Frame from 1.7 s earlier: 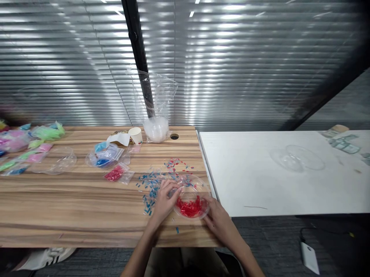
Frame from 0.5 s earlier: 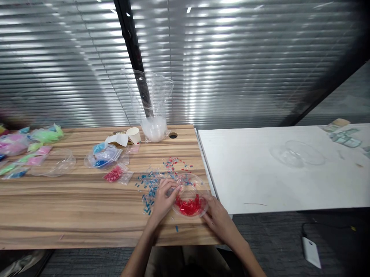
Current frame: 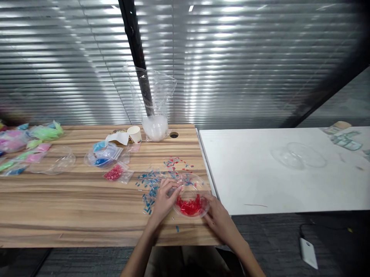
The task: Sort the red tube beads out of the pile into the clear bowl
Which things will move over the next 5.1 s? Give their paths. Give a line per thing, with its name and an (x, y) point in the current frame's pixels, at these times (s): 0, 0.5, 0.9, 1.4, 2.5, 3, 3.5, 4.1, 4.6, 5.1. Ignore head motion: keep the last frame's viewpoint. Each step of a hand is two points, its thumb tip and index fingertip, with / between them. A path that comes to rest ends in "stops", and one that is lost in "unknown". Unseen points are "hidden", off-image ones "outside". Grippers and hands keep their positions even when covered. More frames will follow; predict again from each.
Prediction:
clear plastic bowl with red beads: (192, 197) (192, 197) (192, 197) (192, 197) (192, 197) (192, 198) (192, 201) (192, 199) (204, 199) (209, 199)
left hand: (180, 187)/(180, 191) (180, 187)/(180, 191) (180, 187)/(180, 191) (180, 187)/(180, 191) (180, 187)/(180, 191) (180, 188)/(183, 190) (180, 201)/(188, 208) (184, 184)/(187, 186) (176, 184)/(180, 187) (177, 182)/(179, 183)
right hand: (205, 210)/(199, 197) (205, 209)/(199, 196) (205, 209)/(199, 197) (204, 209)/(199, 197) (204, 208)/(198, 198) (205, 209)/(198, 196) (206, 210)/(197, 196) (210, 212)/(201, 202) (222, 215)/(215, 204) (227, 217)/(221, 205)

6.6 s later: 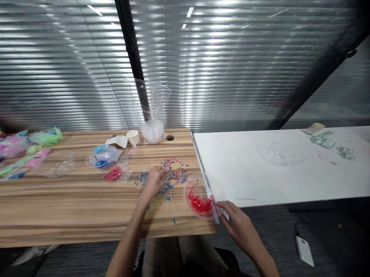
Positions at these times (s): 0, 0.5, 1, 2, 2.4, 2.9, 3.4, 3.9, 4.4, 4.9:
clear plastic bowl with red beads: (204, 198) (202, 201) (201, 201) (201, 202) (201, 202) (201, 201) (202, 201) (201, 200) (199, 200) (197, 199)
left hand: (167, 174)/(169, 176) (168, 179)/(170, 181) (168, 177)/(170, 179) (174, 177)/(175, 178) (173, 178)/(174, 179) (194, 186)/(196, 190) (175, 174)/(177, 175) (175, 178)/(176, 179) (174, 178)/(176, 179) (172, 174)/(174, 175)

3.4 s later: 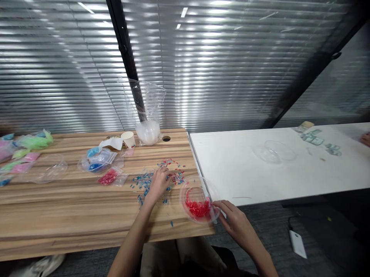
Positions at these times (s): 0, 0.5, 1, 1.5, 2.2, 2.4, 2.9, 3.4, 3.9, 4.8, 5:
clear plastic bowl with red beads: (199, 202) (199, 201) (196, 201) (194, 201) stops
left hand: (172, 176)/(174, 176) (172, 179)/(173, 180) (171, 179)/(173, 180) (169, 175)/(171, 176) (180, 182)/(180, 184) (169, 172)/(170, 173) (169, 177)/(172, 177) (171, 177)/(173, 178) (170, 178)/(172, 179) (169, 174)/(172, 176) (169, 174)/(172, 175)
right hand: (220, 211)/(211, 205) (219, 211)/(209, 205) (216, 210)/(207, 204) (214, 210)/(205, 204) (211, 209)/(203, 203) stops

